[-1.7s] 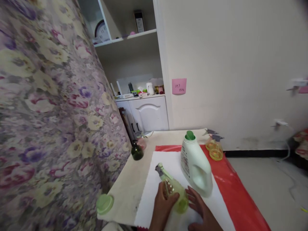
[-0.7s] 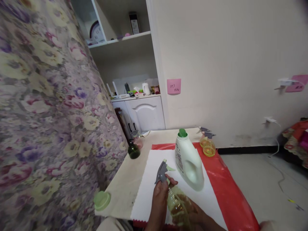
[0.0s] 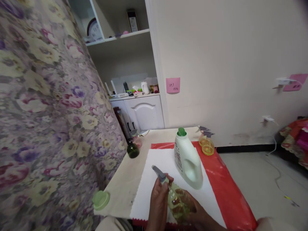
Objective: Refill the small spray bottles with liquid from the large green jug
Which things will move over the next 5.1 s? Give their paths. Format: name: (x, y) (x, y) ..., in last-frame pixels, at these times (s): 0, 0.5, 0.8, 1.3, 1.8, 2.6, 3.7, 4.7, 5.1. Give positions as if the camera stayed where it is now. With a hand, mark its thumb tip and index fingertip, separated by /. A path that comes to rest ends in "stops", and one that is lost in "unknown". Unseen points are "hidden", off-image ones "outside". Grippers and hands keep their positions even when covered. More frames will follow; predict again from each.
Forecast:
translucent yellow-green spray bottle: (179, 203) (179, 203) (179, 202) (175, 204) (178, 201) (176, 191) (167, 181) stops
grey and green spray head with tube: (160, 175) (160, 174) (157, 174) (134, 172) (112, 167) (145, 169) (147, 171) stops
left hand: (166, 182)/(167, 176) (165, 181)/(166, 174) (165, 179)/(163, 176) (144, 176)/(142, 169) (126, 168)/(125, 165) (150, 173)/(149, 179) (150, 175)/(149, 177) (165, 191)/(159, 179) (169, 188)/(160, 174)
right hand: (188, 223)/(177, 192) (187, 221)/(179, 190) (186, 223)/(180, 191) (184, 227)/(178, 193) (184, 224)/(179, 191) (177, 207)/(178, 182) (169, 195)/(175, 175) (193, 165)/(196, 163) (188, 161)/(191, 162)

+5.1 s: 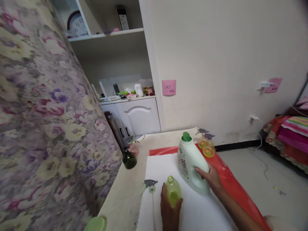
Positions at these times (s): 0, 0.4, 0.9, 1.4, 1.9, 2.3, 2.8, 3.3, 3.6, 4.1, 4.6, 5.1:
translucent yellow-green spray bottle: (173, 191) (173, 192) (173, 192) (173, 195) (176, 201) stops
large pale green jug: (193, 164) (201, 165) (227, 192) (232, 199) (239, 206) (236, 202) (236, 198) (234, 194) (235, 193) stops
left hand: (177, 199)/(164, 185) (177, 200)/(164, 185) (170, 187)/(168, 176) (172, 184)/(174, 177) (176, 192)/(177, 181) (177, 190)/(178, 183) stops
right hand: (196, 168)/(199, 168) (205, 164)/(207, 165) (222, 182)/(222, 179) (220, 193)/(207, 173) (224, 201)/(210, 181) (221, 200)/(209, 183) (221, 196)/(206, 177) (220, 193)/(206, 177) (220, 193)/(207, 176) (218, 193)/(210, 180) stops

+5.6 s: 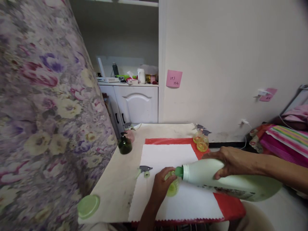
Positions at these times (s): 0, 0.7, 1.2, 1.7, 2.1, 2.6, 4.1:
large pale green jug: (227, 180) (227, 179) (226, 179) (225, 178) (225, 177) (224, 176) (223, 175)
right hand: (217, 180)/(209, 167) (217, 180)/(206, 166) (217, 180)/(206, 165) (216, 180)/(206, 165) (216, 180)/(205, 165) stops

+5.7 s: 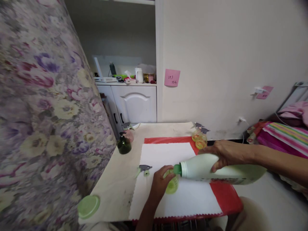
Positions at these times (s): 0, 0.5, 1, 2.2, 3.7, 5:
large pale green jug: (220, 169) (220, 169) (220, 169) (220, 169) (220, 169) (220, 179)
right hand: (212, 173)/(202, 161) (213, 172)/(205, 162) (213, 173)/(205, 162) (213, 174)/(204, 162) (213, 174)/(203, 161) (217, 179)/(206, 167)

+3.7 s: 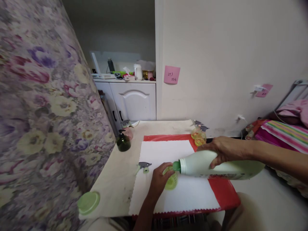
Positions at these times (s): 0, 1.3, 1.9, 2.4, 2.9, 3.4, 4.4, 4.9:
large pale green jug: (218, 166) (219, 175) (213, 159) (175, 144) (174, 147) stops
left hand: (172, 171)/(174, 166) (173, 170)/(174, 165) (173, 169)/(174, 164) (172, 171)/(173, 165) (171, 173)/(172, 164) (173, 180)/(167, 164) (146, 171)/(145, 172) (148, 166)/(147, 173)
right hand: (212, 171)/(202, 158) (215, 175)/(204, 163) (216, 153)/(211, 139) (181, 142)/(186, 133) (183, 154)/(187, 144) (173, 190)/(173, 168) (178, 194)/(176, 171) (178, 194)/(176, 170)

